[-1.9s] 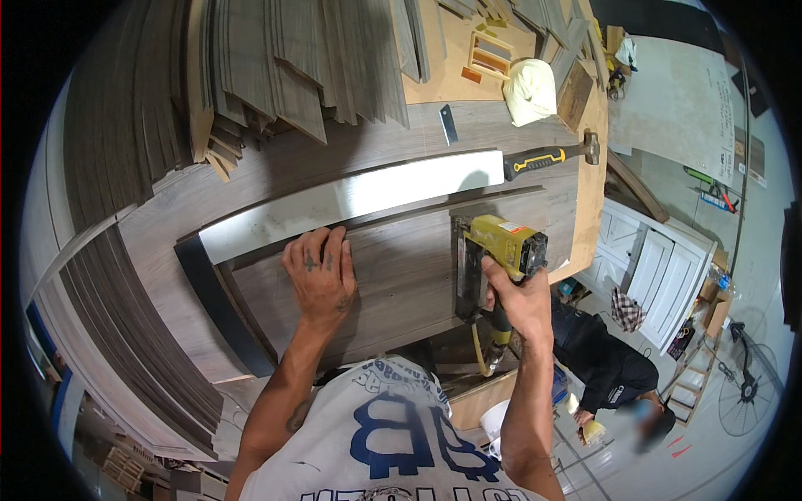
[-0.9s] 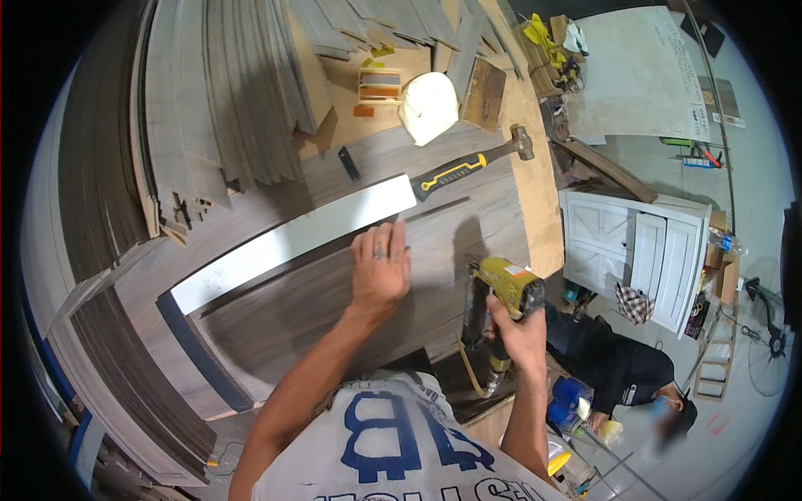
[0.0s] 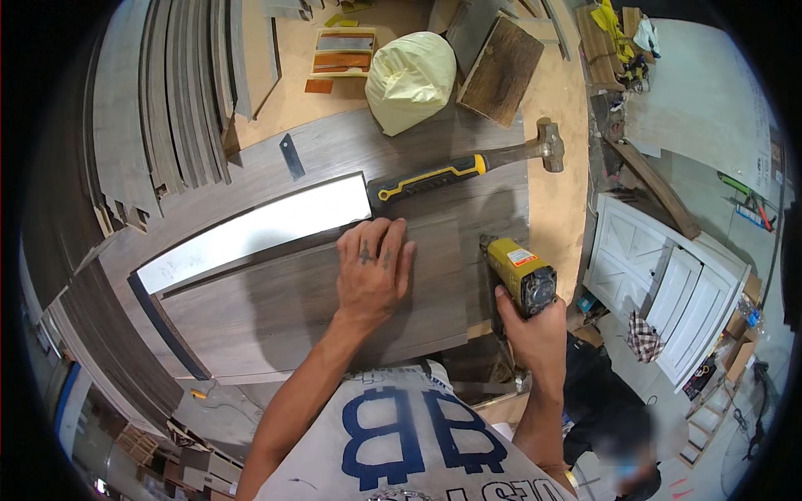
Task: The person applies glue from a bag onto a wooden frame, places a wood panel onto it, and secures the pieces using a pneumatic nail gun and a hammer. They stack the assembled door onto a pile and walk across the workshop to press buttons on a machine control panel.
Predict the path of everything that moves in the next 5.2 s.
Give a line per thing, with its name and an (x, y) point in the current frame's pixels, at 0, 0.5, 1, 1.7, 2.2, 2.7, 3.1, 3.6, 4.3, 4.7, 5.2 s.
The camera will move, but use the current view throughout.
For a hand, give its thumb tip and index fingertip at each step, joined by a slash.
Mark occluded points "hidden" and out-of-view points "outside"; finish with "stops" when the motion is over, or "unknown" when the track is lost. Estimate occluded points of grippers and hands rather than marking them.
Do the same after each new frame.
yellow pneumatic nail gun: (516, 276) (516, 268) (506, 283) (523, 268) (507, 281) (504, 278) (496, 268) (523, 294) (482, 387) (475, 381) (476, 384)
gray wooden cabinet door: (320, 301) (314, 305) (311, 303) (309, 305) (307, 302) (305, 303) (308, 309) (324, 305) (339, 293) (348, 295) (346, 292)
left hand: (408, 249)/(404, 225) (438, 245)/(430, 219) (406, 254)/(415, 214) (377, 257)/(385, 219) (378, 257)/(385, 220) (377, 257)/(384, 221) (381, 257)/(386, 223) (431, 345)/(434, 308) (403, 346)/(426, 320) (405, 347)/(427, 322) unknown
right hand: (499, 293)/(508, 290) (497, 289)/(510, 284) (483, 306)/(492, 299) (503, 288)/(511, 286) (482, 306)/(495, 300) (481, 303)/(492, 296) (475, 294)/(483, 288) (506, 314)/(507, 309) (464, 397)/(467, 391) (458, 395)/(470, 384) (459, 398)/(473, 387)

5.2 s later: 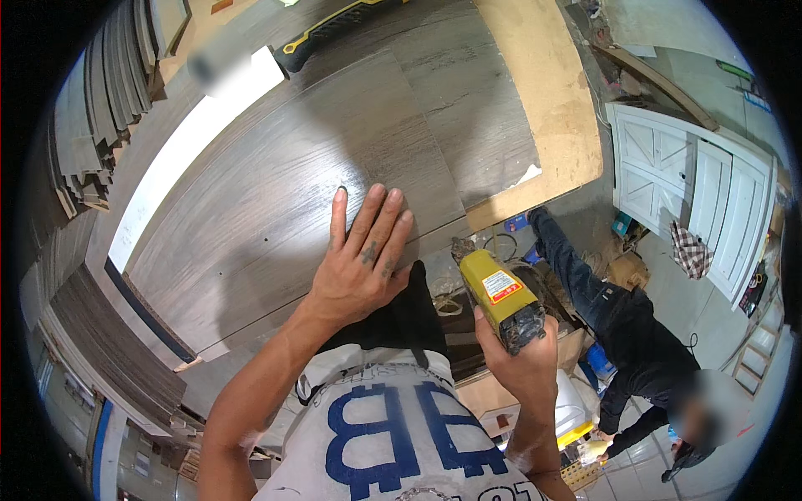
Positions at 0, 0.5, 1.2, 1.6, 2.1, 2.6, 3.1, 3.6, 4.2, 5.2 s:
yellow pneumatic nail gun: (497, 296) (506, 278) (377, 342) (347, 346) (332, 351) (298, 367) (257, 380) (256, 376) (536, 90) (591, 391)
gray wooden cabinet door: (296, 203) (296, 202) (256, 232) (259, 233) (257, 233) (226, 259) (223, 264) (224, 253) (281, 206) (190, 359)
right hand: (477, 323)/(494, 302) (486, 304)/(497, 291) (397, 358)/(399, 325) (375, 359)/(376, 330) (369, 354)/(377, 333) (359, 359)/(360, 332) (319, 371)/(302, 342) (315, 362)/(310, 337) (508, 116)/(544, 94) (544, 189)/(574, 104)

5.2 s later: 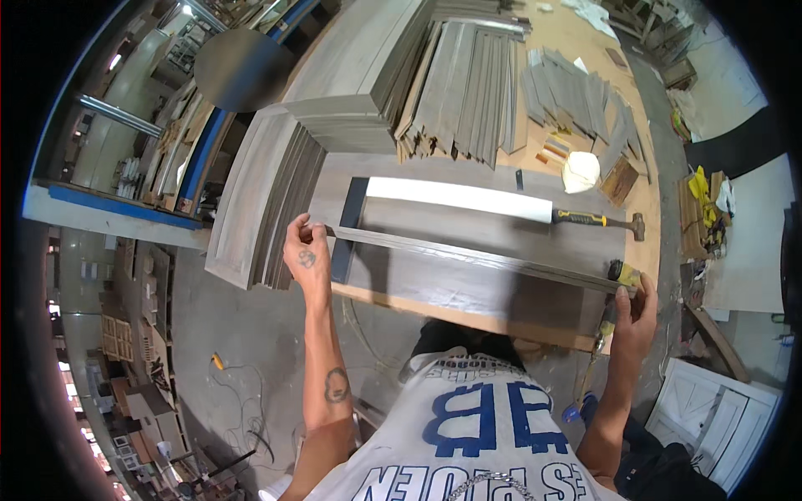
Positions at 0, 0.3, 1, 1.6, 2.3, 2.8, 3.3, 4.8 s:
hammer with black and yellow handle: (604, 220) (604, 220) (604, 220) (604, 220) (627, 236) hidden hidden hidden
gray wooden cabinet door: (476, 259) (478, 235) (477, 236) (477, 196) (372, 204) (377, 187) (371, 209) (377, 193)
left hand: (318, 230)/(309, 222) (328, 207)/(323, 207) (352, 220)/(335, 203) (353, 178)/(350, 48) (371, 209)/(313, 119) (369, 194)/(319, 114) (364, 201)/(309, 130) (377, 223)/(400, 139)
right hand: (624, 295)/(641, 280) (627, 266)/(644, 260) (633, 274)/(636, 272) (534, 250)/(523, 260) (629, 217)/(629, 219) unknown

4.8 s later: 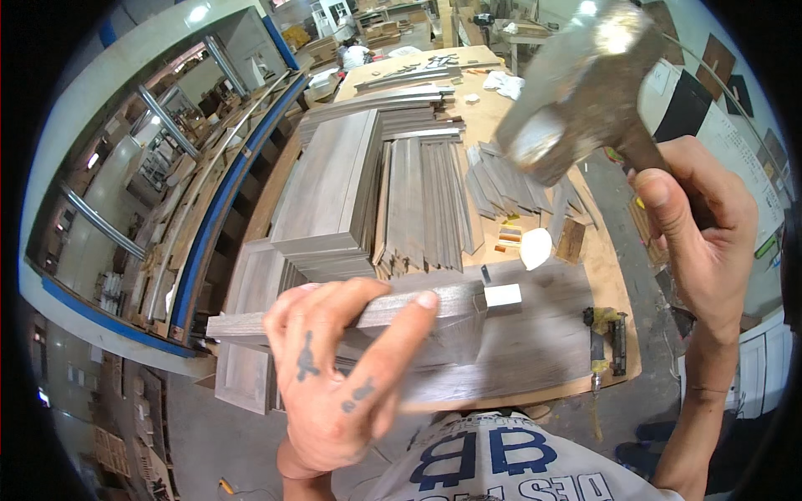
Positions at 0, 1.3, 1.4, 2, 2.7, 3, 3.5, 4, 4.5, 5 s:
hammer with black and yellow handle: (627, 135) (664, 226) (664, 229) (667, 243) (659, 234) (564, 250) (505, 280) (497, 246) (589, 272) (560, 359)
gray wooden cabinet door: (407, 332) (419, 357) (417, 364) (416, 362) (396, 357) (397, 361) (362, 350) (366, 345) (378, 333) (474, 321)
left hand: (407, 348)/(419, 303) (481, 417)/(446, 369) (483, 426)/(448, 373) (440, 391)/(465, 377) (439, 421)/(425, 359) (344, 386)/(356, 359) (340, 404)/(352, 336) (343, 391)/(351, 334) (427, 349)/(469, 286) (403, 324)/(449, 295)
right hand: (635, 189)/(635, 181) (661, 252)/(653, 246) (660, 254)/(652, 247) (665, 263)/(655, 259) (646, 262)/(646, 248) (584, 279)/(614, 229) (548, 335)/(596, 265) (540, 295)/(584, 239) (589, 292)/(588, 307) (554, 366)/(553, 380)

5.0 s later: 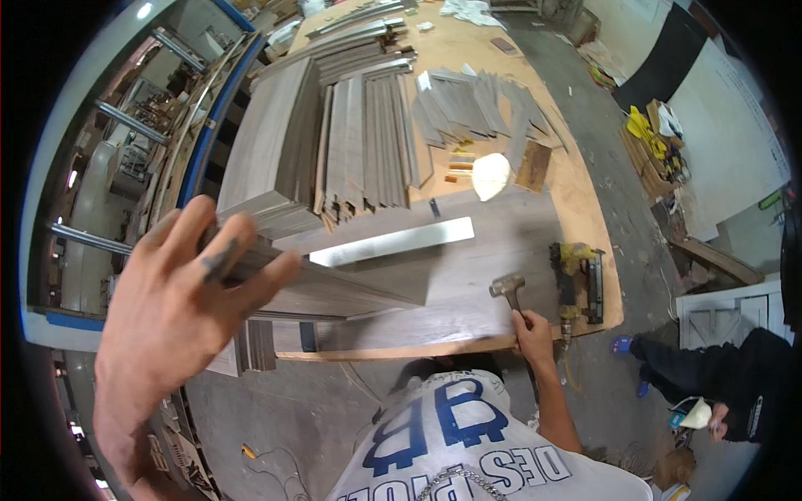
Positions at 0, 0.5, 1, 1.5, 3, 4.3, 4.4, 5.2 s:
hammer with black and yellow handle: (515, 307) (536, 295) (520, 258) hidden hidden (514, 225) (537, 199) (192, 275)
gray wooden cabinet door: (320, 288) (319, 299) (284, 290) (253, 316) (361, 178) (220, 330) (224, 321) (203, 345)
left hand: (241, 299)/(279, 264) (257, 325)/(298, 296) (205, 312)/(140, 285) (209, 319)/(183, 304) (280, 293)/(265, 286) (204, 325)/(209, 284) (198, 335)/(197, 291) (202, 352)/(185, 324)
right hand: (516, 312)/(516, 327) (531, 294)/(531, 306) (507, 257)/(516, 250) (343, 299)/(386, 207) (459, 224)/(451, 193) (514, 245)/(520, 243) (516, 229)/(521, 209) (316, 365)/(148, 283)

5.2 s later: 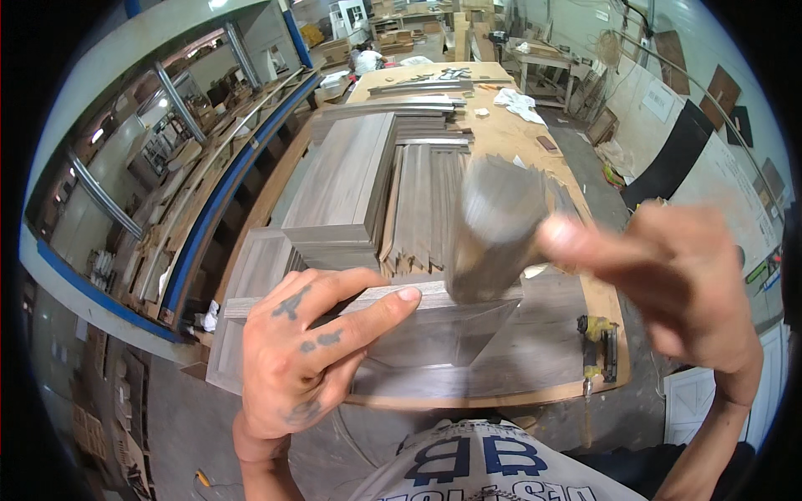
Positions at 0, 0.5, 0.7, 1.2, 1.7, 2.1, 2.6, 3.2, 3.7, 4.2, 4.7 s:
hammer with black and yellow handle: (533, 238) (531, 243) (562, 201) (524, 214) (478, 180) (437, 233) (355, 237) (359, 228) (326, 224) (445, 147) (591, 287)
gray wooden cabinet door: (407, 326) (409, 315) (402, 314) (375, 321) (352, 320) (342, 317) (308, 320) (314, 318) (313, 315) (325, 296) (423, 284)
left hand: (372, 340)/(413, 294) (377, 334)/(416, 283) (371, 330)/(414, 279) (306, 326)/(317, 291) (295, 338)/(320, 289) (275, 317)/(266, 290) (281, 318)/(271, 293) (286, 310)/(260, 272) (293, 308)/(263, 262) (288, 303)/(275, 267) (401, 277)/(455, 225)
right hand: (634, 289)/(572, 220) (629, 296)/(558, 233) (626, 293)/(565, 213) (610, 270)/(528, 208) (558, 255)/(466, 176) (546, 268)/(435, 224) (488, 272)/(353, 230) (453, 262)/(328, 221) (411, 259)/(303, 216) (483, 226)/(432, 120) (586, 311)/(596, 280)

